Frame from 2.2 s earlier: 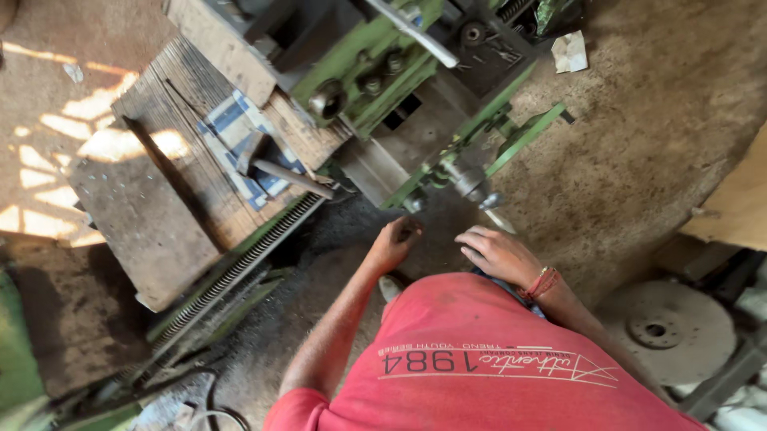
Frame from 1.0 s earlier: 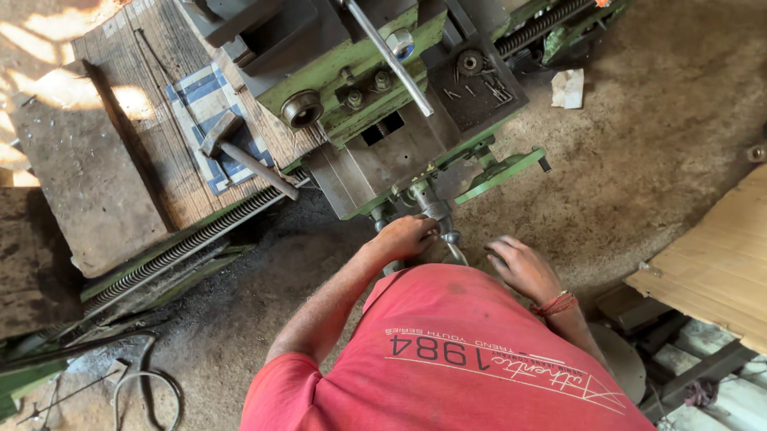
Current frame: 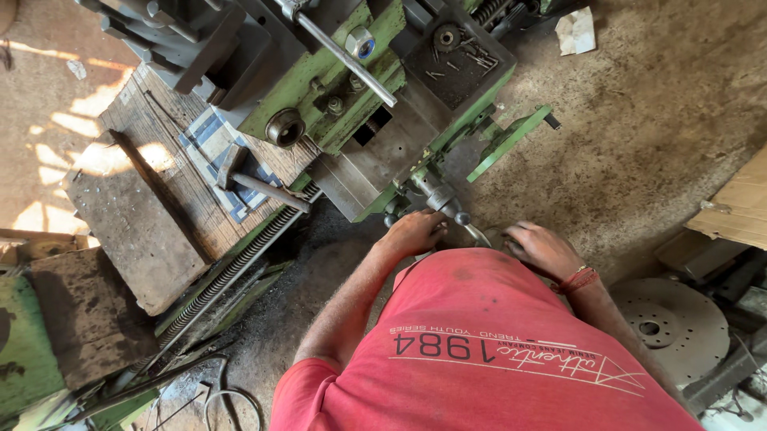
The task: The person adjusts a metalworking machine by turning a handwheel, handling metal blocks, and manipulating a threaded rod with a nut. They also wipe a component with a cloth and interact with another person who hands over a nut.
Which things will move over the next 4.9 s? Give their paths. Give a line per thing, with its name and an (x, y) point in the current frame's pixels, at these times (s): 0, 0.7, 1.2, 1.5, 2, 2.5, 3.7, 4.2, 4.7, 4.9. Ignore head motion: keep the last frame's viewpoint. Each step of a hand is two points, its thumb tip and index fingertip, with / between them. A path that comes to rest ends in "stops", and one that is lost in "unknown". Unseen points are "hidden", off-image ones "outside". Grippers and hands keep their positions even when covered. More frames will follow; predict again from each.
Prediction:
left hand: (443, 232)/(442, 223) (443, 234)/(440, 226) (440, 234)/(436, 226) (439, 234)/(436, 226) (437, 193)/(441, 179) (418, 162)/(421, 161) (387, 149)/(388, 153) (388, 161)/(390, 154) (380, 155)/(384, 152) (380, 155)/(386, 159)
right hand: (509, 247)/(507, 234) (509, 243)/(509, 231) (503, 245)/(504, 234) (501, 247)/(502, 237) (500, 248)/(502, 242) (509, 261)/(510, 257) (521, 259)/(520, 252) (524, 227)/(522, 219) (523, 217)/(515, 211) (527, 215)/(515, 199)

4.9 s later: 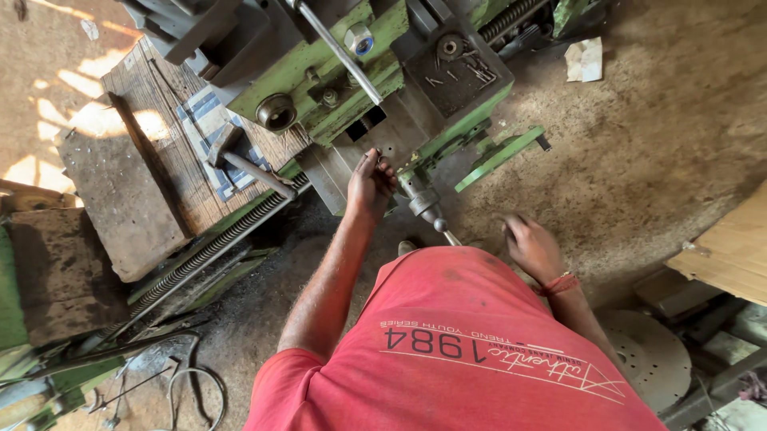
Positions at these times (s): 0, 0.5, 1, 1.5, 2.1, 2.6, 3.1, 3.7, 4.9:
left hand: (371, 153)/(376, 158) (436, 127)/(475, 127) (434, 157)/(453, 154) (562, 157)/(575, 160) (607, 87)/(615, 88) outside outside outside outside
right hand: (506, 231)/(496, 213) (437, 199)/(438, 161) (504, 266)/(508, 247) (600, 237)/(597, 228) (687, 176)/(680, 169) outside outside outside outside

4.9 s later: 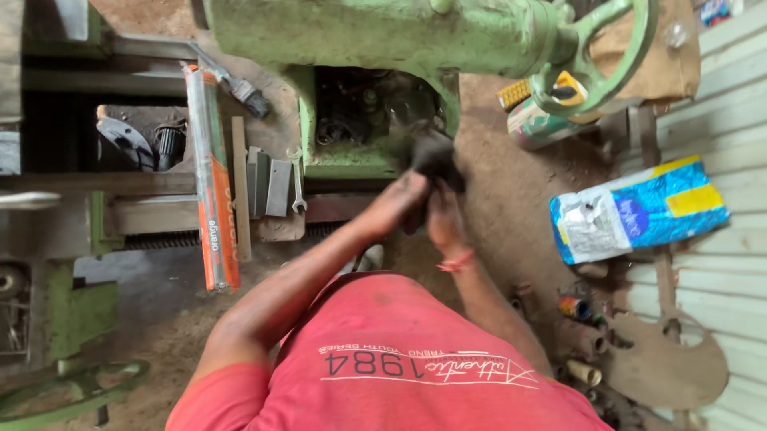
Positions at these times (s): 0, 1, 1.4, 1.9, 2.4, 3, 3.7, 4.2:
dark cloth rag: (429, 156) (432, 180) (463, 157) (423, 154) (443, 148) (409, 149) (366, 122) (397, 145)
left hand: (411, 170)/(427, 164) (427, 160)/(432, 173) (444, 170)/(440, 154) (418, 144)/(423, 161) (439, 179)/(417, 192) (402, 106)/(427, 133) (420, 134)/(394, 109) (362, 127)/(353, 110)
right hand: (439, 188)/(439, 169) (510, 181)/(473, 128) (513, 146)/(501, 110) (408, 218)/(436, 141) (415, 200)/(412, 176) (407, 212)/(408, 199) (393, 97)/(375, 89) (416, 113)/(392, 108)

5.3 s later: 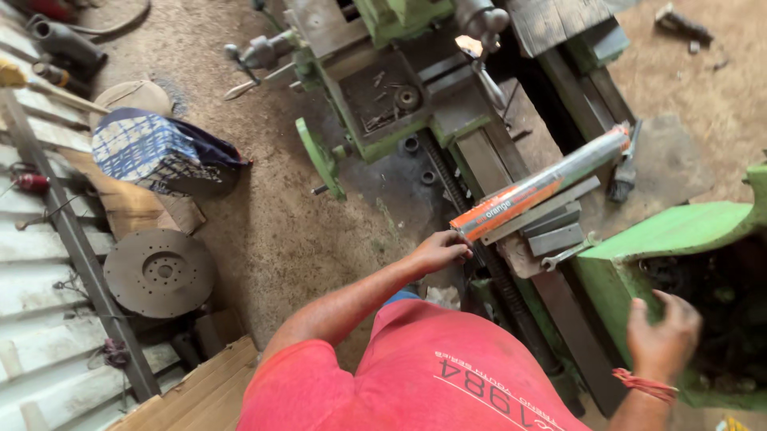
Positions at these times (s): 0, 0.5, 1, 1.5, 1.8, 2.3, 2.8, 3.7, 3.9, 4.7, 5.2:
left hand: (466, 247)/(471, 246) (370, 286)/(376, 284) (226, 243)/(237, 240) (166, 179)/(179, 178) (146, 120)/(160, 122) (179, 25)/(189, 33) outside outside outside outside outside
right hand: (638, 303)/(654, 300) (446, 260)/(443, 247) (352, 58)/(351, 54) outside outside outside unknown

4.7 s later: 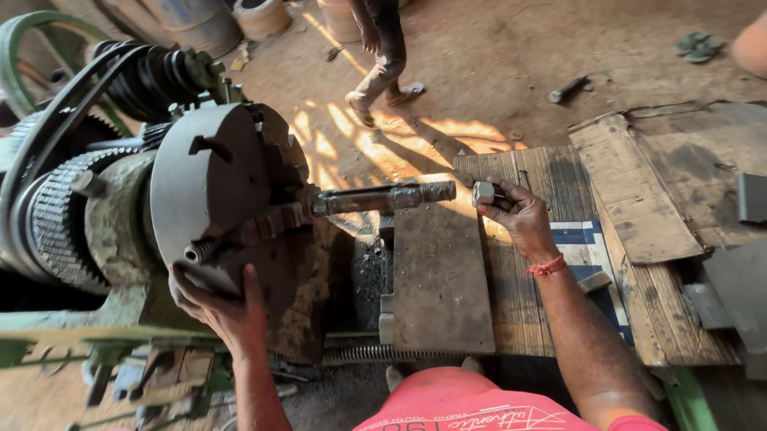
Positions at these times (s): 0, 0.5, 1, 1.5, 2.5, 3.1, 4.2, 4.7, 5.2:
steel hex nut: (483, 193) (476, 197) (471, 191) (471, 188) (469, 187) (468, 187) (470, 187) (471, 189) (476, 188)
left hand: (251, 267)/(170, 267) (253, 279)/(179, 283) (250, 278)/(182, 283) (253, 279)/(187, 284) (256, 276)/(194, 280) (254, 275)/(194, 278) (256, 273)/(196, 279) (254, 278)/(190, 285) (258, 286)/(189, 288)
right hand: (484, 209)/(488, 180) (476, 213)/(483, 184) (473, 208)/(475, 179) (474, 205)/(476, 176) (472, 204)/(473, 174) (470, 203)/(471, 174) (471, 205)/(473, 176) (474, 204)/(475, 180) (480, 200)/(482, 174)

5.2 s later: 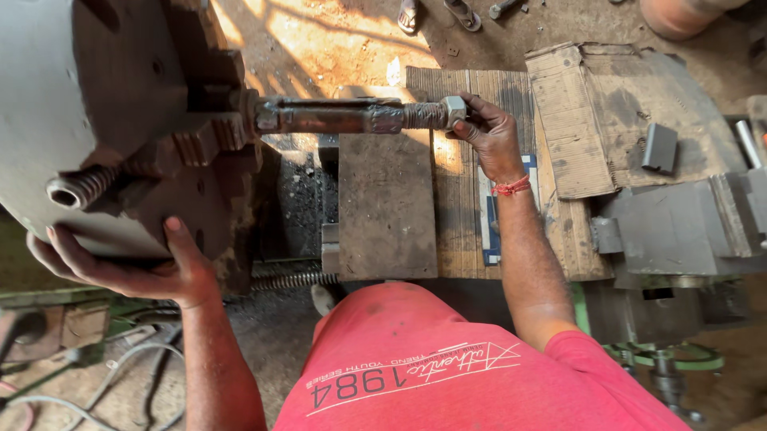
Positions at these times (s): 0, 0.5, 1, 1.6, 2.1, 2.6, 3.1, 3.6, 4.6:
steel hex nut: (454, 111) (460, 112) (461, 111) (457, 111) (454, 114) (453, 115) (452, 117) (437, 150) (411, 237)
left hand: (173, 224)/(49, 231) (184, 230)/(64, 237) (184, 233)/(65, 239) (178, 222)/(57, 228) (171, 227)/(56, 236) (163, 231)/(53, 237) (159, 232)/(51, 237) stops
right hand: (456, 126)/(459, 95) (466, 121)/(464, 97) (464, 122)/(463, 98) (459, 123)/(462, 97) (456, 126)/(460, 98) (454, 129)/(457, 102) (452, 129)/(456, 102) (432, 166)/(441, 146) (406, 249)/(413, 240)

